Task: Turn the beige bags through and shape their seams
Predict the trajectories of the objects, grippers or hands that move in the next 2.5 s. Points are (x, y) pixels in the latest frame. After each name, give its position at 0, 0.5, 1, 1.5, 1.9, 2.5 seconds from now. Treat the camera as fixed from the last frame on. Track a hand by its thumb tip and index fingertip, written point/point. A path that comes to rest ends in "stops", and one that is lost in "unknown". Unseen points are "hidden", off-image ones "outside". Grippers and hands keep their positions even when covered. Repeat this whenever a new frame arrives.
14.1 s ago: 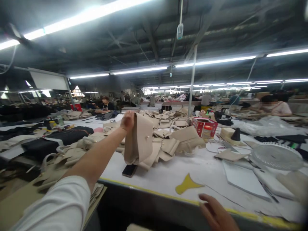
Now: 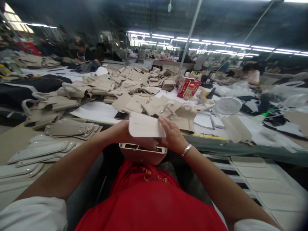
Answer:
beige handbag: (143, 154) (141, 153) (141, 153) (139, 151) (134, 143) (142, 147)
cream oblong bag base panel: (146, 126) (141, 135) (137, 143) (139, 145) (134, 142) (142, 144)
left hand: (142, 136)/(148, 131) (124, 136)/(127, 135) (123, 139)/(120, 134) (128, 140)/(124, 133) (141, 150)/(140, 143) (146, 158)/(154, 146)
right hand: (158, 140)/(159, 119) (157, 143)/(153, 125) (147, 150)/(144, 136) (149, 150)/(145, 138) (145, 149)/(142, 138) (163, 150)/(161, 146)

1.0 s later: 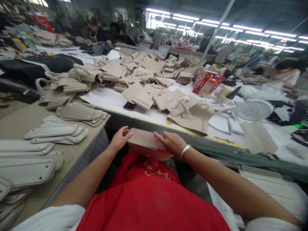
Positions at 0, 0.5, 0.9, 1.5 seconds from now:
beige handbag: (149, 151) (147, 148) (143, 139) (151, 144)
left hand: (132, 132)/(129, 127) (136, 134)/(133, 126) (150, 147)/(149, 140) (154, 157)/(164, 146)
right hand: (156, 149)/(154, 133) (158, 149)/(154, 135) (153, 146)/(152, 135) (173, 151)/(170, 146)

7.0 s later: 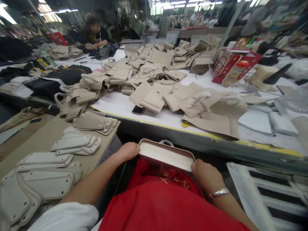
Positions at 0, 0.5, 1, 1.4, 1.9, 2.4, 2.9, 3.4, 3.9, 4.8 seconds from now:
left hand: (140, 147)/(137, 153) (142, 146)/(139, 152) (142, 146)/(140, 150) (142, 143)/(139, 151) (142, 145)/(138, 151) (145, 142)/(138, 148) (185, 172)/(189, 164) (187, 172)/(187, 168) (187, 172)/(187, 167) (143, 145)/(138, 148)
right hand: (196, 165)/(196, 169) (190, 161)/(196, 169) (197, 165)/(196, 167) (190, 160)/(195, 169) (195, 164)/(195, 168) (195, 164)/(194, 167) (196, 162)/(196, 165) (196, 160)/(197, 164) (194, 159)/(196, 163) (187, 159)/(192, 164)

